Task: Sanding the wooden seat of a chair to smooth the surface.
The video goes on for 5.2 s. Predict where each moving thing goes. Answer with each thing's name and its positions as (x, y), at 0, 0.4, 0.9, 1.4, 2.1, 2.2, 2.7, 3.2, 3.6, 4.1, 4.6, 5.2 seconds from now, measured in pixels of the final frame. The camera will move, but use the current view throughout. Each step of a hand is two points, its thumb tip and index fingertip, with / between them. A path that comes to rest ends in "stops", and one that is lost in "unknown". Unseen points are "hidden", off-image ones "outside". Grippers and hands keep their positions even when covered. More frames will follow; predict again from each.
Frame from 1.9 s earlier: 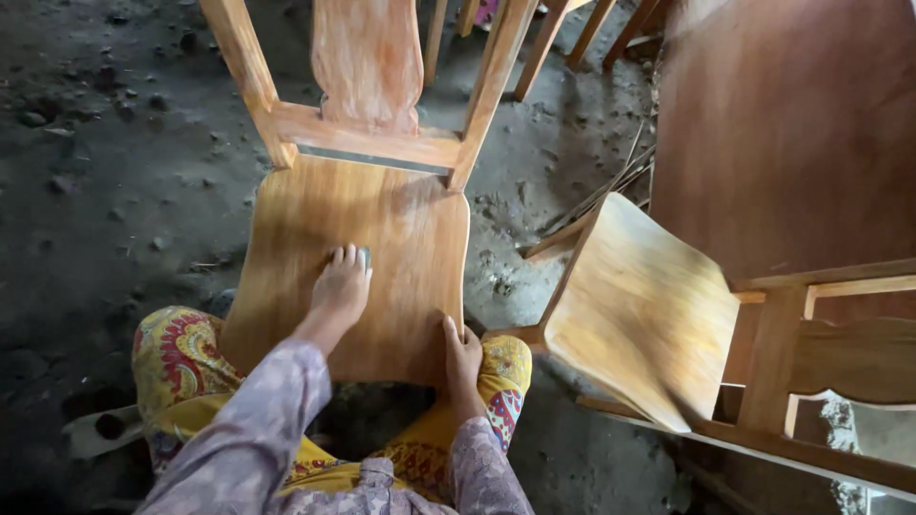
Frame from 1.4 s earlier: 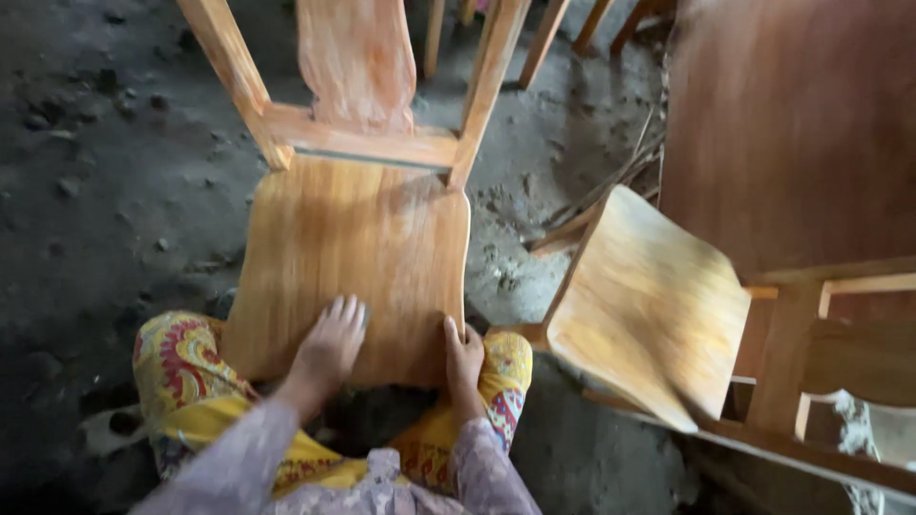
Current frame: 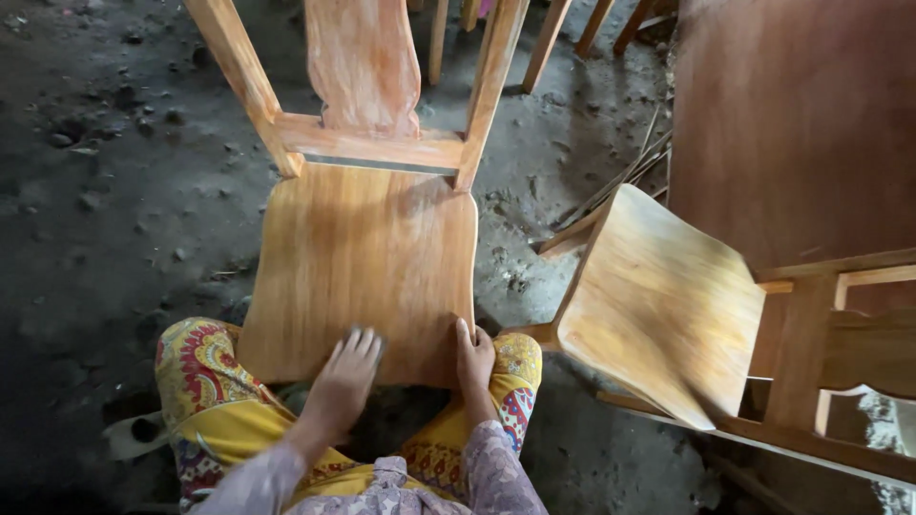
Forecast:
small gray-green sanding pad: (369, 346) (379, 294) (371, 344) (380, 274) (355, 355) (363, 319) (367, 282) (354, 312) (359, 275) (359, 328) (367, 287) (354, 292)
left hand: (371, 368)/(378, 339) (384, 316)/(388, 291) (367, 367)/(378, 338) (388, 290)/(388, 268) (358, 374)/(365, 345) (364, 340)/(371, 312) (373, 301)/(373, 279) (352, 329)/(361, 306) (368, 295)/(370, 274) (354, 348)/(366, 320) (375, 301)/(376, 283) (360, 309)/(364, 287)

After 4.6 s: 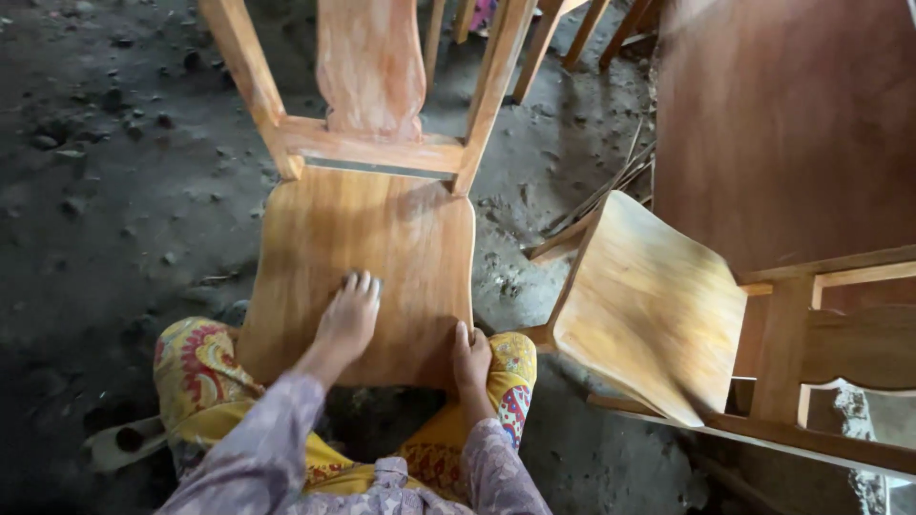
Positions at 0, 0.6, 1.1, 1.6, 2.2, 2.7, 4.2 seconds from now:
small gray-green sanding pad: (366, 288) (354, 293) (348, 311) (351, 273) (349, 198) (342, 362) (375, 372)
left hand: (375, 302)/(375, 284) (360, 309)/(364, 288) (357, 331)/(360, 309) (359, 288)/(360, 265) (362, 213)/(360, 197) (358, 386)/(360, 358) (330, 370)/(344, 365)
right hand: (461, 322)/(461, 339) (463, 324)/(464, 337) (462, 324)/(462, 338) (463, 328)/(464, 339) (462, 326)/(463, 338) (458, 331)/(465, 333) (377, 375)/(374, 361)

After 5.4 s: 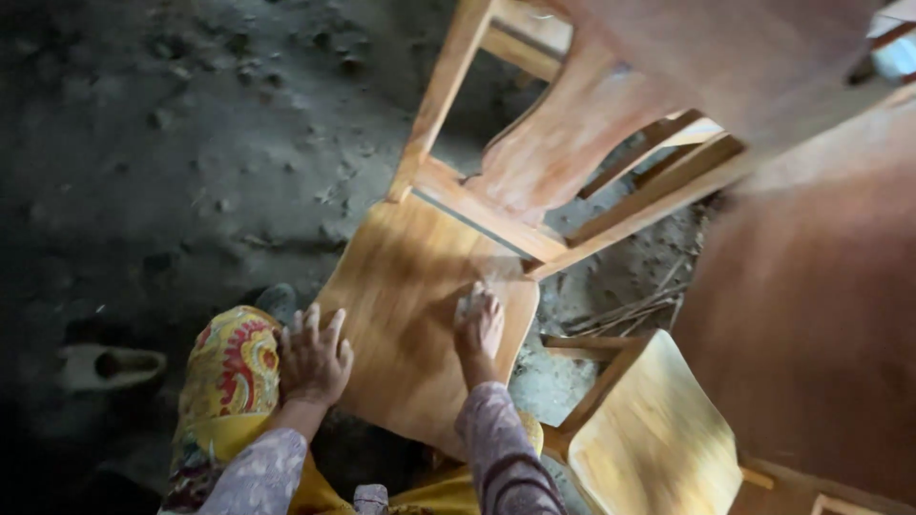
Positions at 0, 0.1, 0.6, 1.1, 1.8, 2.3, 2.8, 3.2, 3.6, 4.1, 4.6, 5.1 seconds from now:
small gray-green sanding pad: (475, 298) (472, 302) (458, 401) (472, 339) (453, 390) (475, 342) (503, 280) (461, 374) (441, 412) (439, 410) (447, 381) (448, 391)
left hand: (344, 343)/(340, 311) (343, 342)/(338, 310) (345, 329)/(334, 297) stops
right hand: (460, 304)/(474, 294) (460, 300)/(478, 291) (439, 412)/(449, 389) (453, 346)/(472, 325) (428, 403)/(447, 377) (456, 349)/(479, 326) (482, 286)/(505, 268) (437, 390)/(456, 363) (420, 418)/(439, 398) (418, 406)/(443, 379) (431, 367)/(441, 377) (431, 379)/(440, 391)

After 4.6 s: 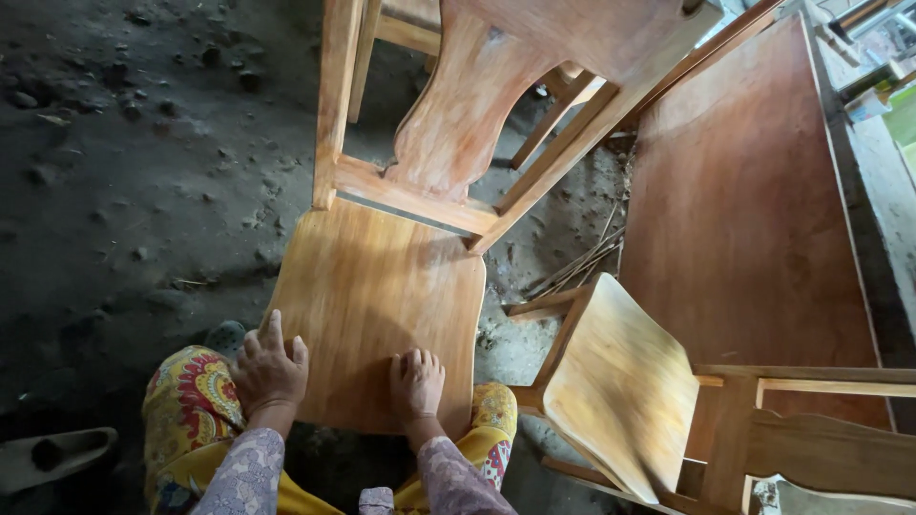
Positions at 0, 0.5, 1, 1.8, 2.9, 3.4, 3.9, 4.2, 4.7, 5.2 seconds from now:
small gray-green sanding pad: (412, 365) (415, 373) (407, 383) (420, 291) (430, 269) (421, 324) (416, 350) (425, 272) (428, 260) (407, 370)
right hand: (394, 356)/(406, 363) (395, 367)/(407, 376) (395, 374)/(405, 389) (409, 281)/(420, 289) (421, 260)/(431, 270) (408, 315)/(423, 308) (402, 344)/(413, 348) (421, 272)/(423, 272) (413, 249)/(422, 265) (393, 356)/(406, 369)

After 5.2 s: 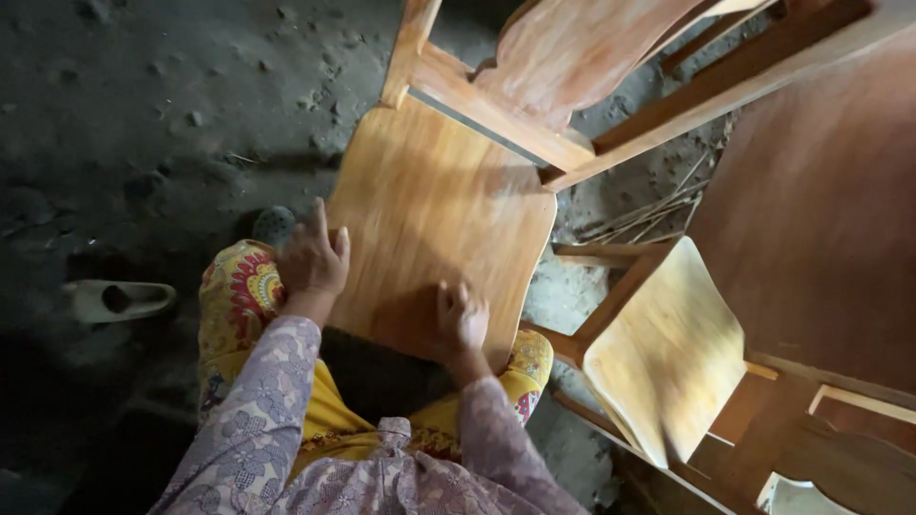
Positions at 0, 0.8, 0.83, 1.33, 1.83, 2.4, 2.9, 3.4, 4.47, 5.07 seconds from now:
small gray-green sanding pad: (454, 298) (445, 306) (445, 307) (440, 312) (476, 202) (456, 259) (438, 311) (472, 214) (441, 306) (453, 189)
right hand: (441, 280)/(452, 296) (500, 139)/(508, 156) (503, 138)/(511, 155) (423, 299)/(435, 317) (462, 189)/(471, 202) (495, 132)/(501, 127) (422, 293)/(436, 310) (471, 203)/(466, 215) (429, 292)/(440, 302) (445, 176)/(452, 193)

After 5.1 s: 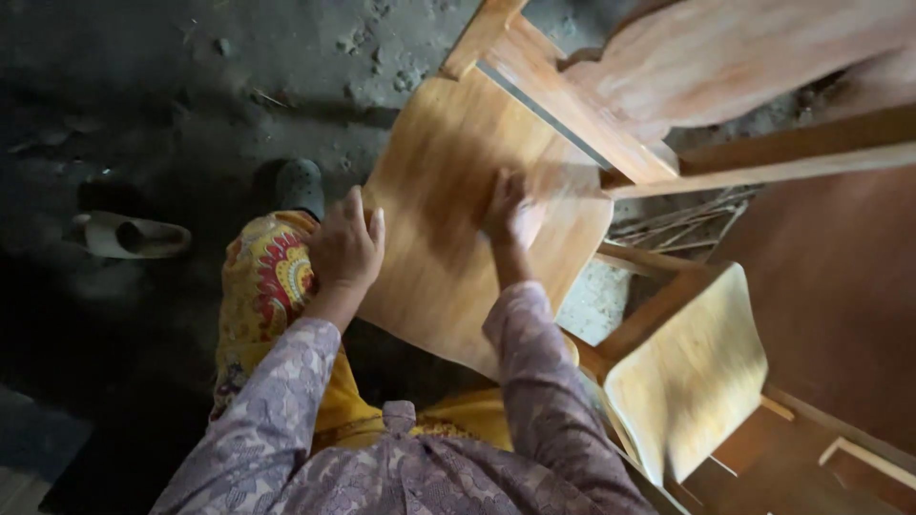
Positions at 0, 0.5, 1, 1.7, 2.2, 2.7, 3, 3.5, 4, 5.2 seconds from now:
small gray-green sanding pad: (511, 186) (489, 234) (469, 276) (449, 314) (435, 339) (480, 395) (481, 385) (481, 371) (481, 357) (489, 325)
left hand: (380, 214)/(357, 190) (381, 213)/(358, 186) (398, 231)/(386, 198) (468, 395)/(475, 360) (453, 347)/(439, 335) (482, 429)/(508, 395) (476, 402)/(498, 383) (495, 404)/(508, 390) (472, 364)/(490, 350) (486, 344)/(498, 317)
right hand: (505, 170)/(509, 190) (543, 94)/(552, 104) (466, 265)/(472, 268) (510, 322)/(509, 331) (493, 342)/(485, 342) (471, 350)/(467, 344) (469, 358)/(465, 349) (487, 362)/(480, 359) (536, 359)/(527, 350) (561, 358)/(550, 349)

